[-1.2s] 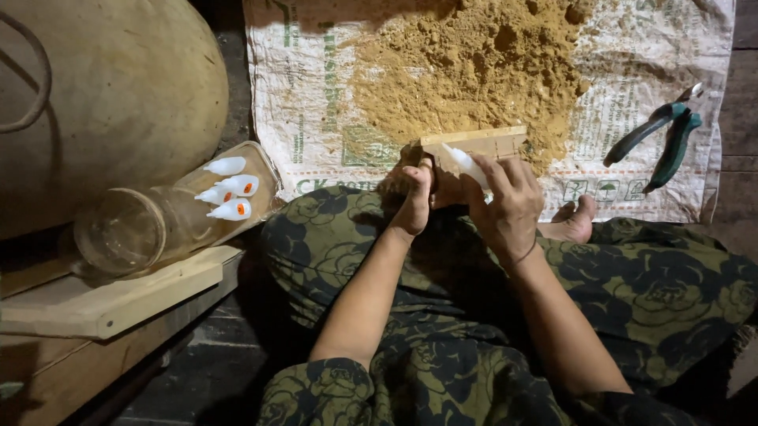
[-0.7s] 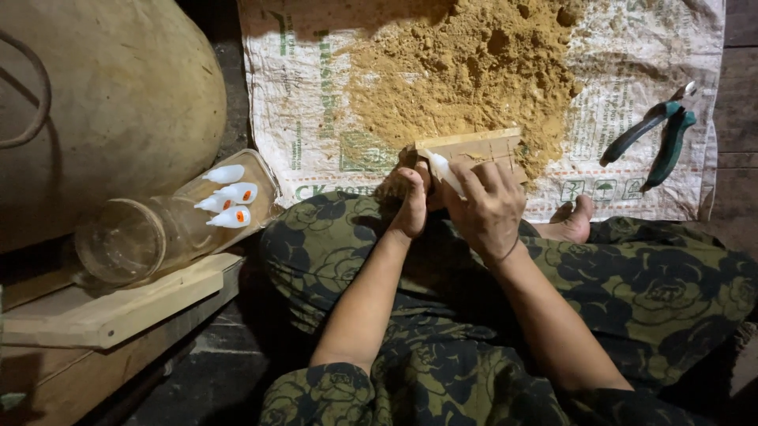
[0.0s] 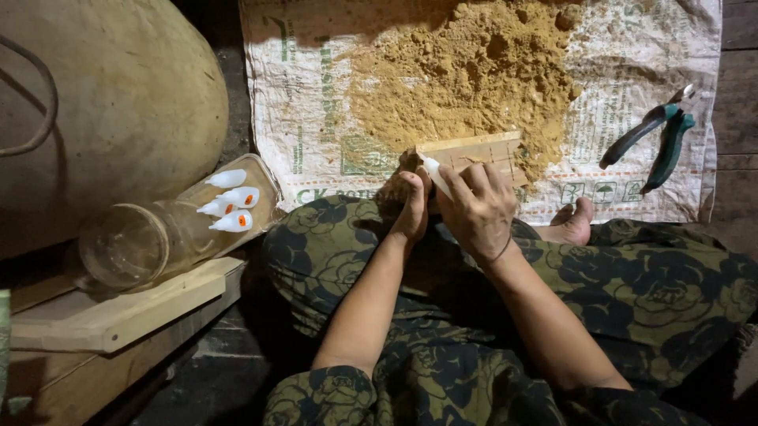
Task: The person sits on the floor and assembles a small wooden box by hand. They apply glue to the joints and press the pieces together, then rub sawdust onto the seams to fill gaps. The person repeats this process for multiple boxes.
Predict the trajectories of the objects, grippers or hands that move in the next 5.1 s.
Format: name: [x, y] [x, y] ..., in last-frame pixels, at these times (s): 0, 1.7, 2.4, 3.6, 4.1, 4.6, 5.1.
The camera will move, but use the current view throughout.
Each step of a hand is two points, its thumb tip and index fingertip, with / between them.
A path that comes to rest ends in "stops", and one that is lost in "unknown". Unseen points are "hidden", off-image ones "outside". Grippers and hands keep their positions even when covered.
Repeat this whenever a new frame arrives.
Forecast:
small wooden box: [469, 161] [469, 160] [469, 164] [461, 171] stops
small white glue bottle with orange label: [438, 176] [437, 175] [457, 174] [494, 168] [510, 167] [518, 168] [530, 168]
left hand: [419, 177]/[438, 161] [431, 183]/[436, 168] [430, 179]/[446, 149] [416, 181]/[425, 159] stops
right hand: [439, 177]/[442, 173] [440, 178]/[439, 172] [462, 181]/[459, 174] [497, 172]/[494, 168] [510, 169]/[509, 164] [520, 169]/[517, 163] [528, 169]/[526, 163]

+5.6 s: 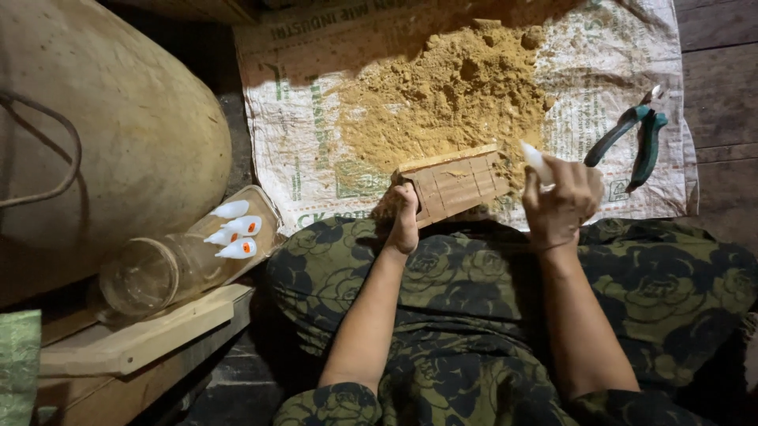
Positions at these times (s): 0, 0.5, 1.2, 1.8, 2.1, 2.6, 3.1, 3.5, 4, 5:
small wooden box: [450, 186] [422, 155] [376, 136] [404, 147] [413, 149] [415, 152] [413, 148] [415, 151] [416, 152] [413, 163]
small white glue bottle with orange label: [537, 163] [554, 164] [564, 158] [575, 146] stops
left hand: [411, 193]/[409, 176] [432, 189]/[408, 181] [390, 161]/[368, 153] [429, 182]/[393, 163] [423, 186]/[393, 169] [423, 187]/[395, 174] [418, 182]/[393, 167] [419, 186]/[395, 168] [424, 189]/[398, 171] [394, 187]/[379, 175]
right hand: [532, 171]/[543, 162] [544, 166]/[562, 162] [560, 157]/[578, 152] [435, 190]/[443, 176] [439, 184]/[435, 170] [432, 198]/[438, 177] [445, 186]/[446, 171] [431, 193]/[439, 174] [432, 196]/[437, 178] [482, 167]/[493, 143]

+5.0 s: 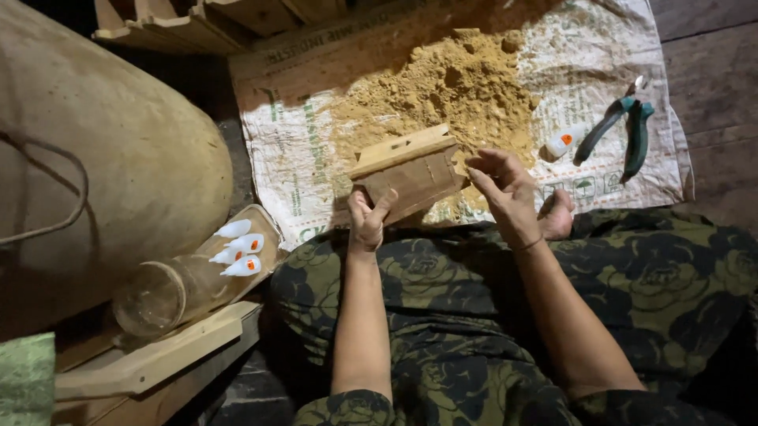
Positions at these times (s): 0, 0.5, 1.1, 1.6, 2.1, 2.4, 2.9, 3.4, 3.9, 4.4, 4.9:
small wooden box: [407, 173] [414, 177] [415, 177] [415, 178] [411, 178] [408, 177] [406, 177] [409, 178] [408, 178] [416, 179] [421, 183]
small white glue bottle with orange label: [561, 143] [561, 143] [561, 143] [561, 143] [566, 140] [565, 141] [488, 166] [476, 169] [477, 170] [506, 154] [485, 172]
left hand: [390, 197]/[376, 187] [392, 204]/[386, 198] [400, 201]/[387, 214] [396, 206]/[389, 202] [389, 195]/[383, 197] [390, 191]/[384, 197] [388, 186]/[381, 198] [393, 188]/[375, 188] [391, 191]/[386, 197] [395, 198]/[385, 205] [402, 201]/[397, 199]
right hand: [470, 172]/[479, 147] [466, 173]/[475, 151] [463, 174]/[476, 155] [467, 167]/[480, 152] [563, 135]/[594, 135] [555, 152]/[572, 141] [486, 174]/[493, 157] [477, 177]/[482, 163] [478, 176]/[482, 166] [494, 163]/[502, 149] [465, 175]/[481, 172]

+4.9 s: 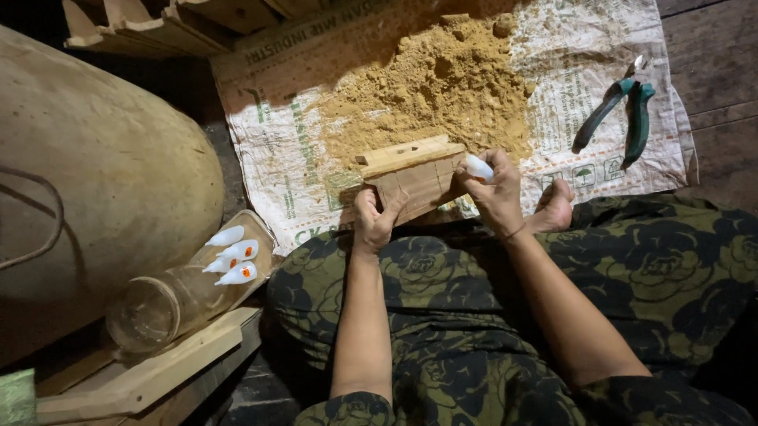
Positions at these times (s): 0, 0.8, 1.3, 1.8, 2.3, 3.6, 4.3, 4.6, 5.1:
small wooden box: [415, 179] [415, 178] [412, 178] [414, 178] [414, 178] [402, 175] [378, 160] [363, 149] [389, 157]
small white glue bottle with orange label: [478, 167] [477, 165] [495, 163] [482, 168] [479, 170] [595, 130] [581, 146] [551, 144] [551, 144]
left hand: [396, 199]/[391, 196] [402, 200]/[397, 198] [384, 184]/[384, 199] [389, 185]/[384, 188] [387, 187]/[388, 189] [379, 180]/[362, 198] [374, 183]/[367, 206] [362, 176]/[361, 186] [358, 179]/[351, 177]
right hand: [459, 170]/[476, 166] [461, 169]/[478, 165] [487, 178]/[495, 156] [480, 176]/[485, 162] [477, 177]/[483, 165] [593, 130]/[607, 130] [581, 144]/[586, 133] [586, 156]/[613, 124] [518, 161]/[527, 139]

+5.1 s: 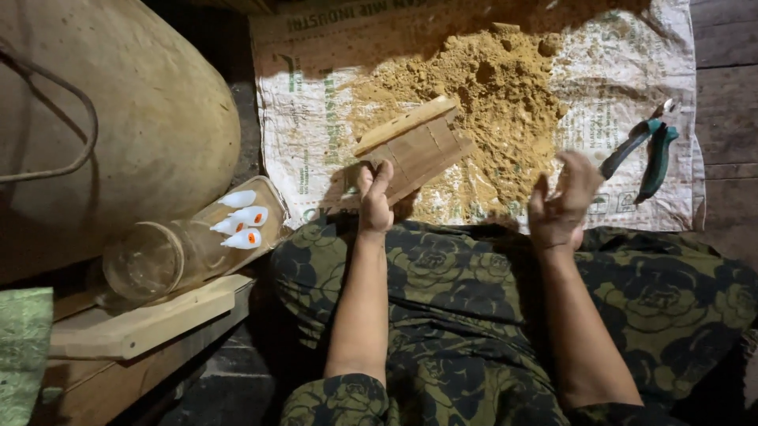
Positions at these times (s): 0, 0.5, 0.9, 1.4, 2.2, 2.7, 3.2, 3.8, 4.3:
small wooden box: [413, 149] [421, 153] [421, 155] [425, 156] [434, 163] [450, 183] [437, 167] [404, 143] [415, 144]
left hand: [380, 165]/[369, 163] [402, 182]/[400, 172] [399, 178]/[393, 163] [391, 171]/[391, 167] [369, 161]/[402, 143] [404, 178]/[422, 172] [426, 175]/[418, 154] [373, 148]/[376, 169] [385, 150]/[382, 176]
right hand: [545, 174]/[561, 154] [471, 180]/[446, 148] [470, 183]/[447, 158] [482, 185]/[485, 156] [469, 188]/[484, 173] [503, 157]/[503, 149] [516, 153]/[509, 143] [482, 119]/[486, 99] [488, 129]/[499, 112]

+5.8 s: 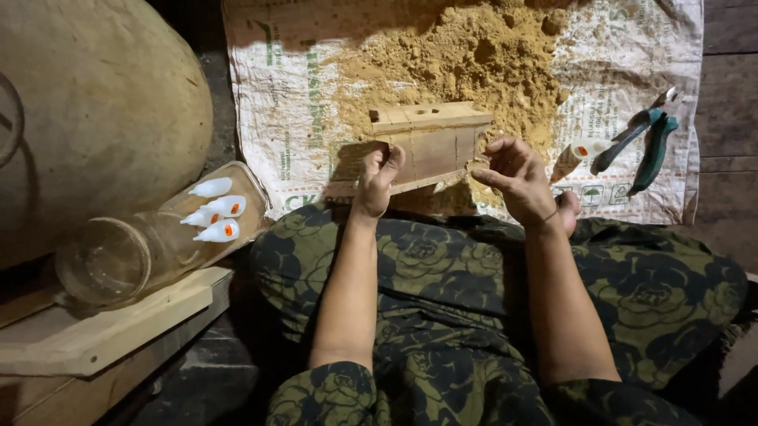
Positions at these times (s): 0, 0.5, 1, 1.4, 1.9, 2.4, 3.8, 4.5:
small wooden box: [429, 144] [440, 143] [429, 138] [436, 144] [444, 148] [446, 149] stops
left hand: [404, 146]/[392, 171] [423, 178]/[399, 158] [399, 163]/[393, 140] [423, 180]/[399, 148] [410, 167]/[413, 155] [413, 175]/[420, 151] [422, 157]/[417, 142] [407, 181]/[412, 147]
right hand: [472, 171]/[489, 150] [471, 169]/[493, 148] [460, 185]/[465, 158] [497, 169]/[505, 155] [516, 162]/[520, 172] [477, 186]/[464, 174] [525, 166]/[530, 175] [471, 185]/[463, 177]

